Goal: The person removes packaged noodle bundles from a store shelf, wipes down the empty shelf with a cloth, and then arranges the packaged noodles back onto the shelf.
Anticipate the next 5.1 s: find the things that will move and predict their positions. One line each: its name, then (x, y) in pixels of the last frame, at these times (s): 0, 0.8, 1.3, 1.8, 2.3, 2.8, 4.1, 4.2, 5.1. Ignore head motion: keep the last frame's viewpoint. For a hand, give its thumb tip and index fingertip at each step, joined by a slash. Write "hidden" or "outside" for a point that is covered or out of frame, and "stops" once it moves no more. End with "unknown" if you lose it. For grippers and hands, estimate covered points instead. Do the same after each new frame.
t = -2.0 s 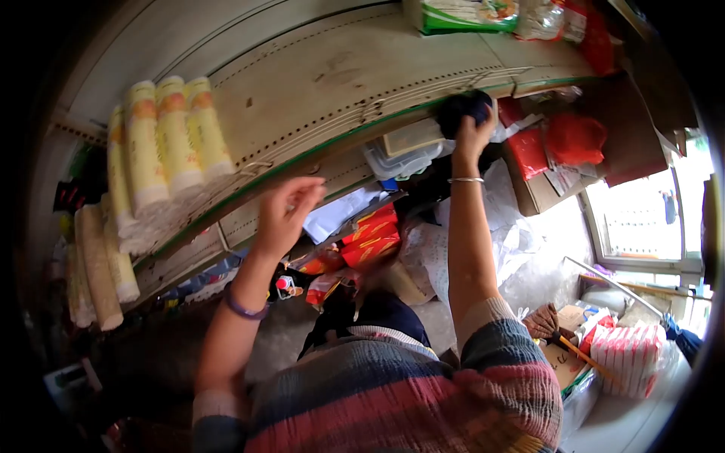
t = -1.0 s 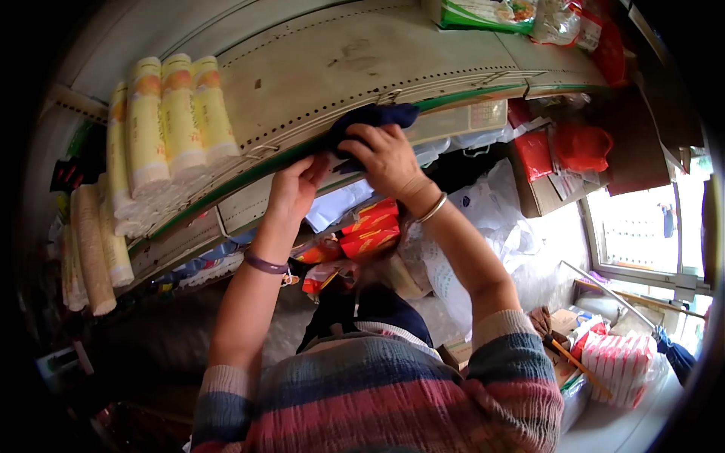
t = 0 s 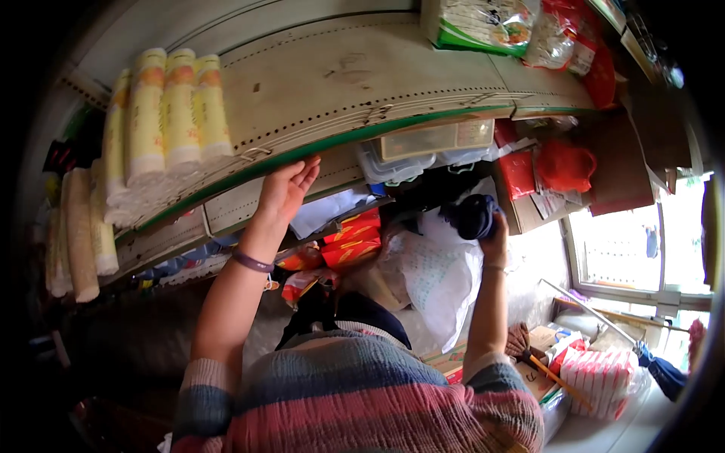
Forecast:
dark blue cloth: (472, 216) (338, 148) (225, 189) (152, 227) (136, 262) (170, 232) (422, 132) (372, 149) (445, 121)
left hand: (301, 164)/(302, 153) (300, 159)/(306, 154) (216, 268)/(222, 266) (205, 319)/(207, 314) (201, 320)/(202, 316) (207, 328)/(209, 324) (287, 172)/(305, 154) stops
right hand: (495, 213)/(487, 202) (328, 176)/(318, 156) (215, 217)/(204, 201) (146, 251)/(139, 241) (138, 275)/(128, 261) (172, 223)/(177, 210) (389, 131)/(421, 116) (334, 167)/(350, 132) (440, 125)/(445, 106)

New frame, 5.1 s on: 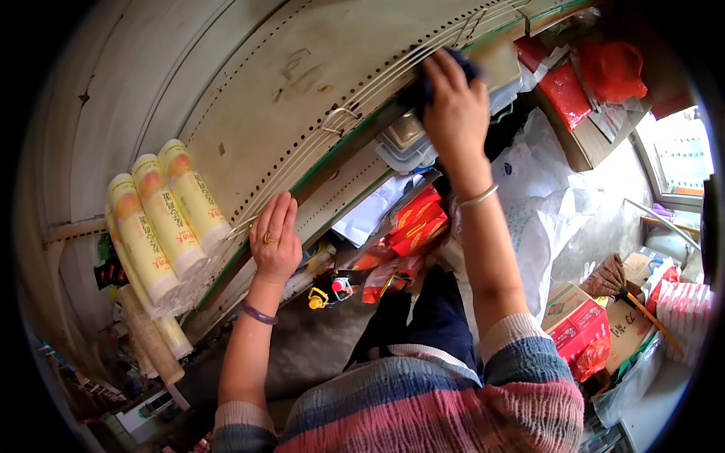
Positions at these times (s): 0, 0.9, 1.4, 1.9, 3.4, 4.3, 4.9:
dark blue cloth: (439, 82) (462, 91) (390, 147) (359, 156) (335, 199) (300, 230) (326, 210)
left hand: (285, 226)/(291, 200) (284, 223)/(291, 200) (285, 228)/(290, 200) (285, 225)/(289, 203) (283, 230)/(287, 206) (245, 274)/(242, 257) (242, 273)/(236, 256)
right hand: (436, 90)/(428, 60) (416, 112)/(391, 94) (406, 128)/(376, 104) (372, 162)/(351, 132) (335, 180)/(317, 147) (311, 215)/(283, 191) (297, 225)/(274, 195)

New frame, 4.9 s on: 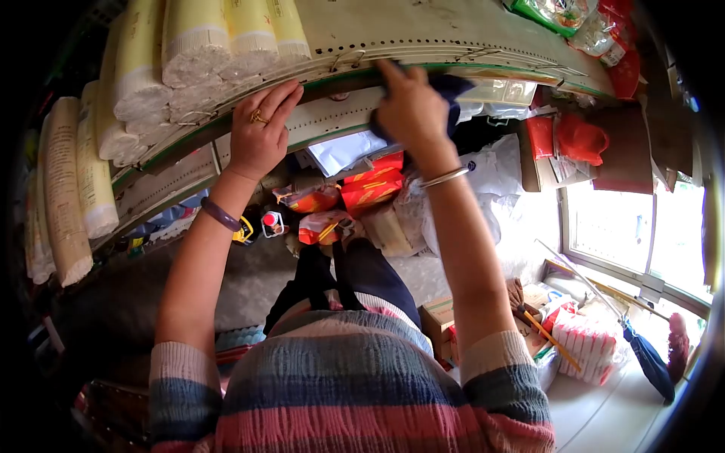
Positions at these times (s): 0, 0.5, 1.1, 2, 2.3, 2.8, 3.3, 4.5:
dark blue cloth: (436, 97) (388, 108) (328, 112) (343, 118) (325, 131) (275, 150) (244, 164) (202, 247)
left hand: (275, 119)/(301, 88) (277, 118)/(301, 89) (274, 124)/(300, 91) (274, 126)/(298, 91) (261, 139)/(280, 113) (246, 240)/(252, 226) (233, 254)/(235, 242) (211, 254)/(217, 242)
right hand: (390, 96)/(386, 60) (408, 98)/(404, 58) (337, 115)/(338, 72) (350, 111)/(343, 69) (327, 131)/(329, 86) (273, 141)/(263, 94) (226, 158)/(237, 102) (185, 251)/(156, 230)

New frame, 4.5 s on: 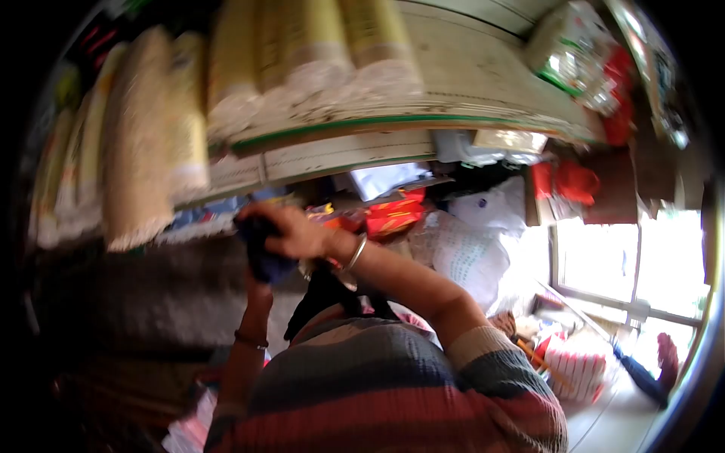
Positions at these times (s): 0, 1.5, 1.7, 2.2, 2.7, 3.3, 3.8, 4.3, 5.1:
dark blue cloth: (264, 245) (361, 172) (360, 147) (339, 155) stops
brown paper noodle bundle: (138, 138) (138, 138) (138, 138) (138, 138) (139, 136) (132, 153) (517, 112) (560, 79) (536, 75)
left hand: (266, 255)/(271, 245) (297, 251)/(303, 241) (245, 261)/(247, 245) (98, 255)/(118, 222) (90, 219)/(114, 186) (104, 263)/(126, 208) (546, 208)/(521, 149) (560, 89)/(556, 91) (543, 101)/(543, 101)
right hand: (270, 241)/(241, 213) (365, 169)/(363, 159) (365, 140)/(359, 131) (246, 207)/(233, 194) (126, 157)/(154, 149) (119, 244)/(163, 139) (603, 188)/(554, 131) (586, 97)/(568, 88) (545, 101)/(542, 96)

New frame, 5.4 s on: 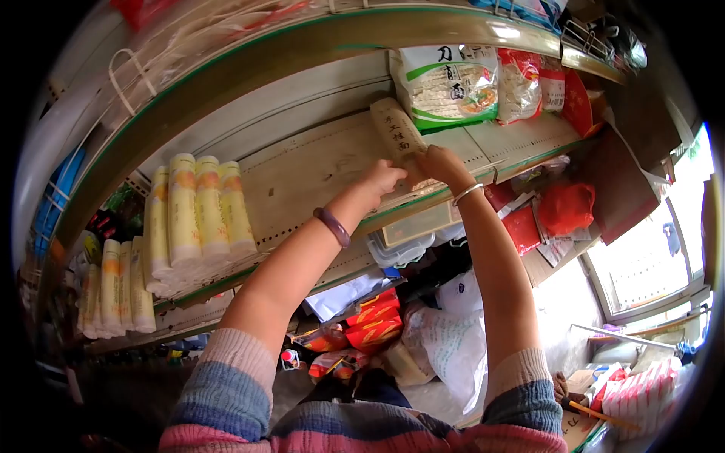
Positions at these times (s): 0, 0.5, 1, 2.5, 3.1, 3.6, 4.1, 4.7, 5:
brown paper noodle bundle: (401, 138) (389, 136) (380, 132) (403, 134) stops
yellow noodle bundle: (142, 288) (142, 288) (142, 288) (136, 303) (178, 303) (323, 145) (360, 144) (371, 137) (369, 136)
left hand: (404, 173)/(402, 169) (326, 211)/(331, 200) (294, 226)/(302, 221) (142, 351)/(129, 339) (190, 383)/(163, 349) (322, 157)/(306, 136) (377, 158)/(354, 137) (383, 165)/(363, 137) (380, 167)/(371, 148)
right hand: (418, 163)/(417, 161) (401, 161)/(415, 127) (393, 156)/(390, 121) (137, 329)/(144, 330) (200, 384)/(200, 347) (324, 183)/(346, 185) (367, 184)/(382, 182) (386, 180)/(390, 168) (383, 176)/(388, 171)

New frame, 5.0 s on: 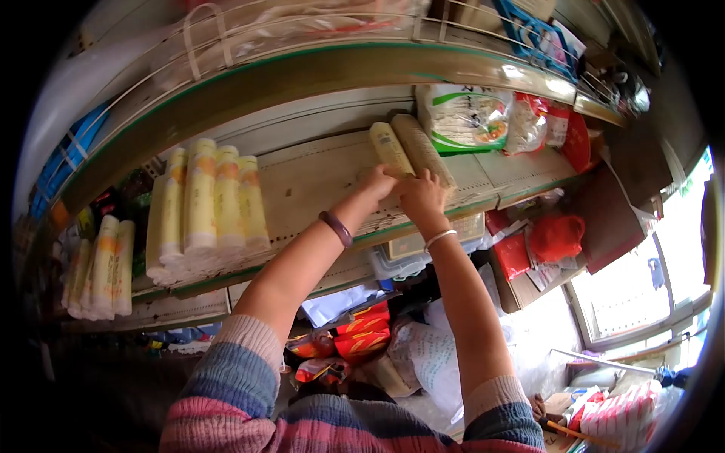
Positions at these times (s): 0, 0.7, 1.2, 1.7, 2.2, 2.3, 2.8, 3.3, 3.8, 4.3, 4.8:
yellow noodle bundle: (104, 266) (104, 266) (102, 267) (104, 258) (99, 283) (100, 281) (282, 166) (360, 158) (374, 171) (373, 169) (335, 180)
left hand: (400, 182)/(392, 164) (104, 318)/(83, 312) (105, 301)/(80, 297) (99, 298)/(80, 285) (94, 322)/(85, 300) (94, 330)/(83, 300) (263, 205)/(266, 168) (361, 175)/(365, 170) (381, 189)/(378, 175) (391, 201)/(375, 174) (192, 256)/(179, 238)
right hand: (404, 191)/(408, 187) (155, 323)/(141, 308) (99, 289)/(102, 299) (104, 268)/(110, 279) (95, 315)/(109, 300) (99, 320)/(113, 298) (276, 222)/(305, 206) (365, 185)/(378, 181) (413, 183)/(413, 181) (422, 190)/(418, 189) (351, 184)/(346, 165)

